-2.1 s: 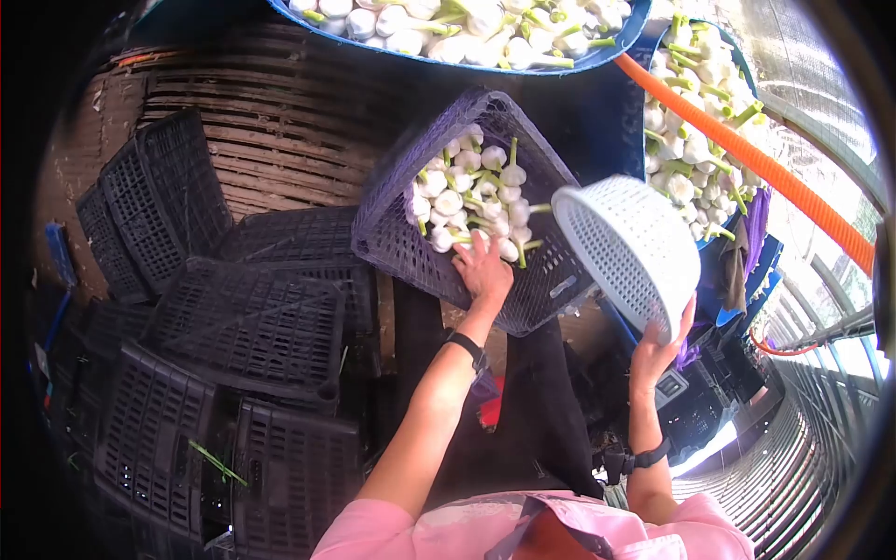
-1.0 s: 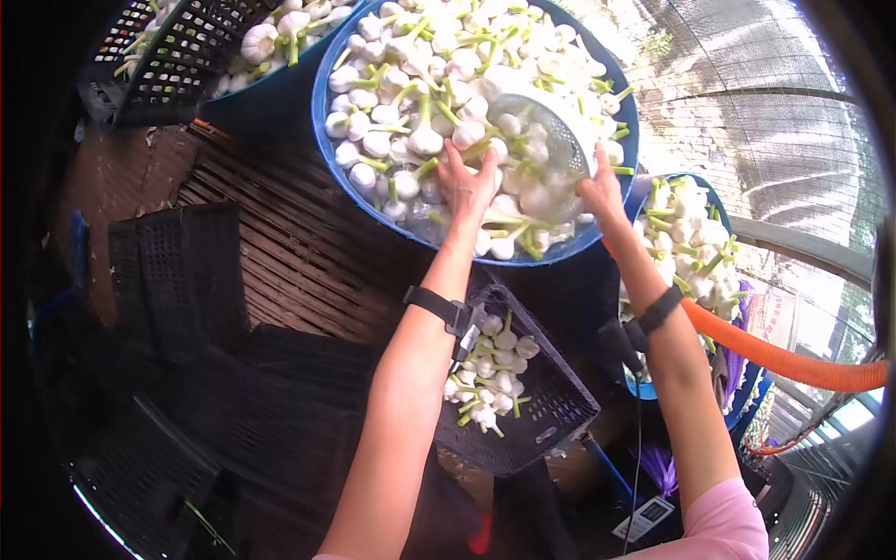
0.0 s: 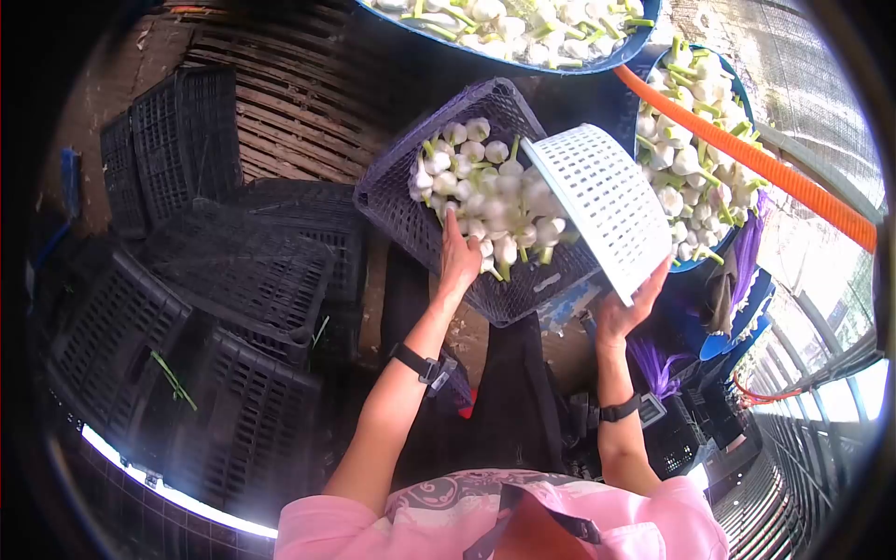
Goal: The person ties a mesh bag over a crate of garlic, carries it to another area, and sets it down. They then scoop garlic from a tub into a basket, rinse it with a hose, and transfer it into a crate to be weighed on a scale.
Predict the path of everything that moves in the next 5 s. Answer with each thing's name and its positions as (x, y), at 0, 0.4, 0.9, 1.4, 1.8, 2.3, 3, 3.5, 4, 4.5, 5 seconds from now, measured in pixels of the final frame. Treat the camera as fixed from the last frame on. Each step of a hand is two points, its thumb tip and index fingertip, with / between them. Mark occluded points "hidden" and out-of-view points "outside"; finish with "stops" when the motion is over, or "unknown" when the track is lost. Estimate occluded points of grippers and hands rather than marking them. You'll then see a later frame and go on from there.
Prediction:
white plastic colander: (602, 207) (639, 224) (622, 166) outside outside stops
handful of garlic bulbs: hidden hidden hidden hidden hidden hidden (639, 203) (676, 226) (700, 260) (602, 240) hidden
left hand: (480, 236)/(451, 208) (519, 265)/(532, 240) (484, 164)/(488, 149) (451, 180)/(447, 156) (466, 150)/(464, 120) (686, 198)/(639, 164) (664, 179)/(654, 184) (689, 205)/(685, 202) (712, 256)/(713, 243) (607, 213)/(600, 187) (653, 193)/(630, 161)
right hand: (628, 272)/(664, 254) (638, 293)/(663, 278) (634, 248)/(655, 229) (654, 51)/(699, 39) (648, 225)/(645, 219) (675, 211)/(655, 228) (668, 194)/(641, 184) (687, 226)/(680, 218) (716, 275)/(715, 262) (645, 269)/(648, 257) (657, 208)/(669, 198)

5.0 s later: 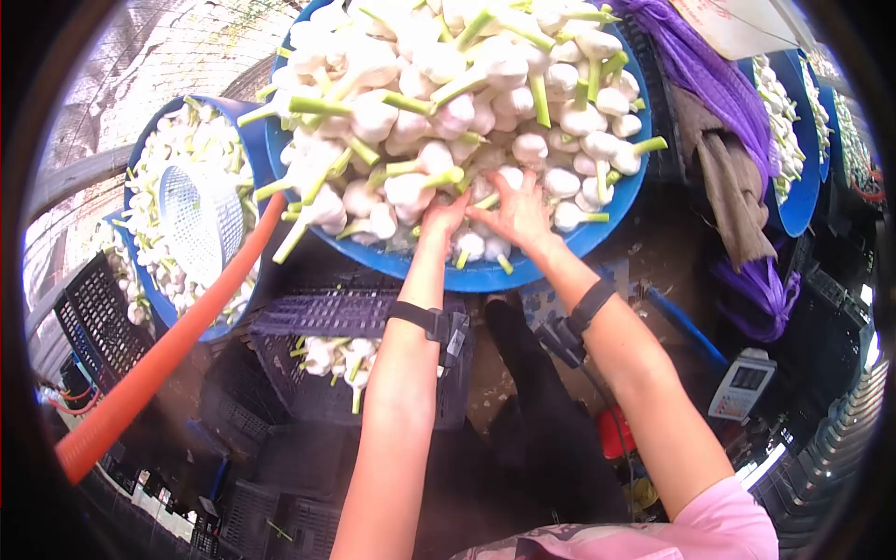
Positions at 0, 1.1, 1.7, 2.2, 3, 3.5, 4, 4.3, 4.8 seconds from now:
handful of garlic bulbs: (483, 217) (510, 206) (348, 393) hidden hidden hidden hidden hidden hidden
left hand: (472, 189)/(427, 187) (494, 175)/(475, 164) (333, 394)/(323, 377) (451, 197)/(397, 150) (460, 213)/(437, 195) (468, 163)/(430, 121) (462, 176)/(433, 136) (468, 148)/(425, 113) (381, 133)/(311, 115)
right hand: (471, 215)/(489, 172) (531, 165)/(541, 153) (354, 389)/(359, 361) (466, 177)/(490, 137) (512, 206)/(519, 179) (470, 195)/(472, 135) (488, 204)/(472, 147) (488, 186)/(473, 146) (498, 208)/(526, 169)

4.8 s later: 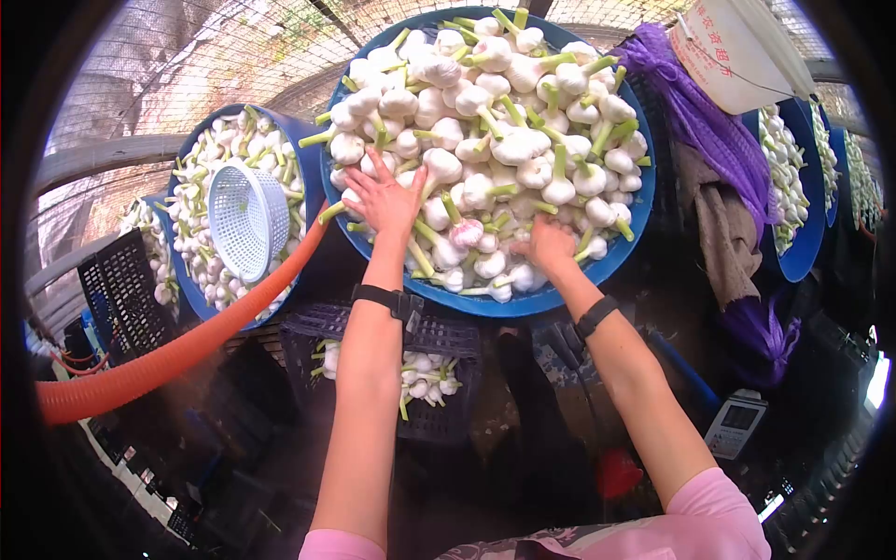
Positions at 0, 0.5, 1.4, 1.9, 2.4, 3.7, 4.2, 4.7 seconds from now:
orange corrugated hose: (196, 344) (196, 344) (196, 344) (196, 344) (196, 344) (179, 530) (177, 546) (114, 328)
handful of garlic bulbs: hidden (519, 254) (543, 262) (538, 225) (451, 332) hidden hidden hidden
left hand: (423, 171)/(365, 147) (497, 235)/(479, 253) (523, 237)/(528, 243) (538, 217)/(520, 231) (448, 350)/(446, 327) (330, 486)/(329, 480) (352, 506)/(346, 504) (305, 405)/(308, 406)
right hand: (516, 247)/(543, 214) (531, 223)/(546, 229) (565, 233)/(560, 228) (535, 220)/(543, 225) (474, 339)/(478, 315) (352, 374)/(355, 378) (384, 361)/(392, 340) unknown

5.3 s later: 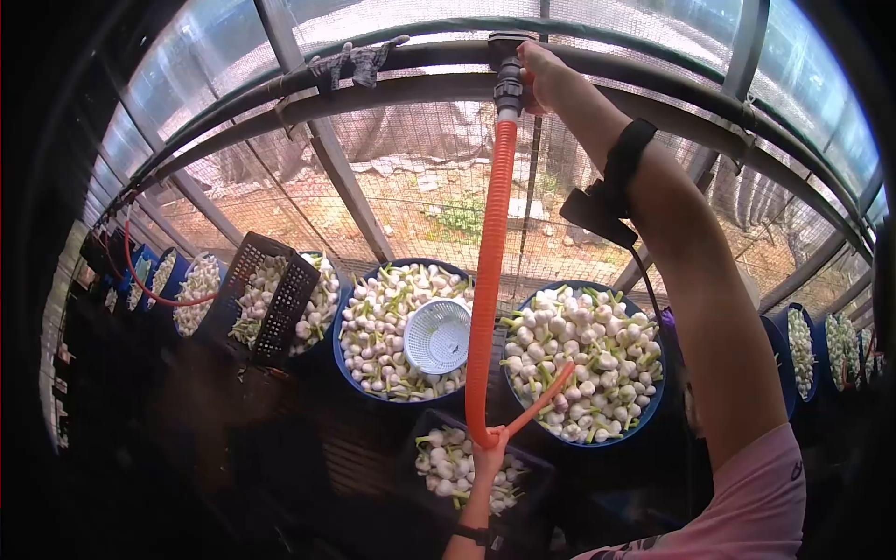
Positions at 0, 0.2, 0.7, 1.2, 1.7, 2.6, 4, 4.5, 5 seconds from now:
orange corrugated hose: (480, 336) (480, 338) (475, 332) (482, 342) (441, 369) (290, 456) (329, 422) (291, 449) (284, 444)
left hand: (506, 431)/(502, 434) (505, 430)/(501, 434) (508, 434)/(503, 437) (506, 433)/(502, 435) (513, 434)/(510, 438) (511, 461)/(509, 460) (537, 431)/(535, 431) (521, 455)/(519, 454) (502, 439)/(500, 438)
right hand: (518, 47)/(518, 66) (522, 87)/(529, 91) (527, 37)/(510, 62) (518, 58)/(509, 65) (556, 372)/(561, 381) (525, 390)/(522, 391) (588, 379)/(587, 380) (574, 406)/(574, 406) (547, 393)/(547, 392)

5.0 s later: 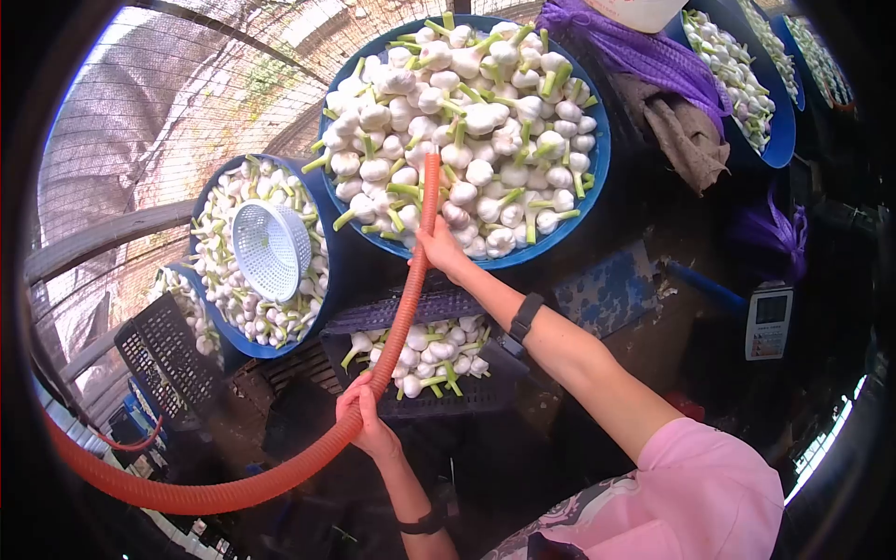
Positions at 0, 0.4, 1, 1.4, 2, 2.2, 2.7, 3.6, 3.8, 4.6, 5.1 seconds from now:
orange corrugated hose: (259, 487) (355, 432) stops
handful of garlic bulbs: hidden (497, 218) (515, 210) (515, 199) (445, 353) (441, 355) hidden hidden hidden hidden hidden
handful of garlic bulbs: hidden hidden hidden hidden hidden hidden (497, 222) (491, 270) (453, 359) hidden hidden
left hand: (364, 389)/(362, 388) (459, 308)/(451, 299) (483, 181)/(495, 183) (483, 174)/(491, 174) (395, 344)/(413, 330) (396, 350)/(394, 340) (467, 199)/(455, 224) (500, 285)/(461, 266) (452, 370)/(424, 350) (479, 180)/(478, 196) (480, 175)/(481, 193)
right hand: (416, 227)/(422, 220) (525, 194)/(534, 196) (535, 167)/(516, 179) (529, 162)/(511, 168) (449, 331)/(448, 314) (458, 349)/(452, 337) (499, 188)/(532, 192) (541, 239)/(510, 238) (491, 329)/(468, 331) (507, 163)/(541, 162) (515, 171)/(517, 189)

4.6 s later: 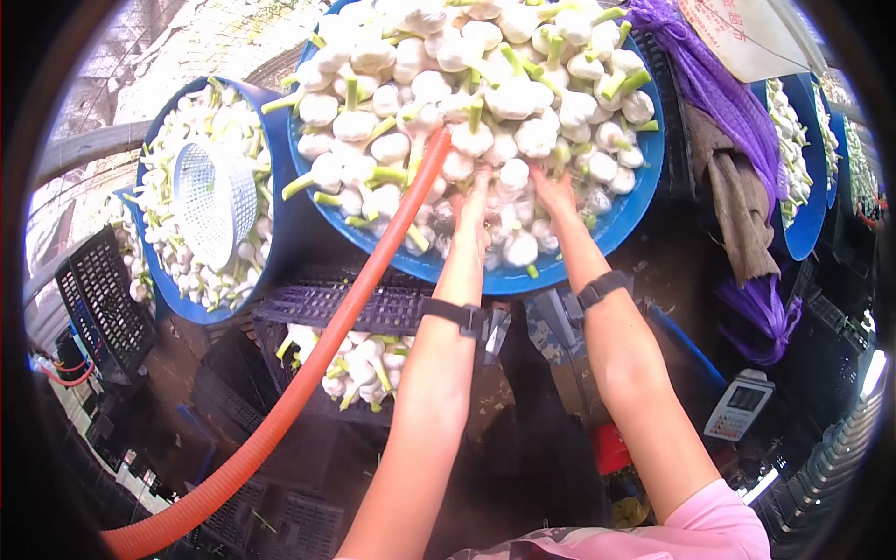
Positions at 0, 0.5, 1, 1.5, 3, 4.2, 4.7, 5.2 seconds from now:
handful of garlic bulbs: (514, 217) (517, 214) (542, 214) (429, 396) hidden hidden hidden hidden
handful of garlic bulbs: hidden hidden hidden hidden (509, 222) (370, 411) (362, 391) hidden
left hand: (485, 172)/(476, 188) (489, 167)/(481, 185) (522, 191)/(516, 189) (438, 418)/(425, 397) (474, 179)/(486, 183) (320, 402)/(340, 390) (298, 372)/(299, 364) (483, 207)/(448, 201)
right hand: (527, 162)/(565, 170) (530, 171)/(524, 191) (570, 167)/(548, 162) (503, 368)/(473, 349) (532, 173)/(524, 181) (391, 382)/(381, 361) (423, 402)/(417, 384) (521, 183)/(554, 180)

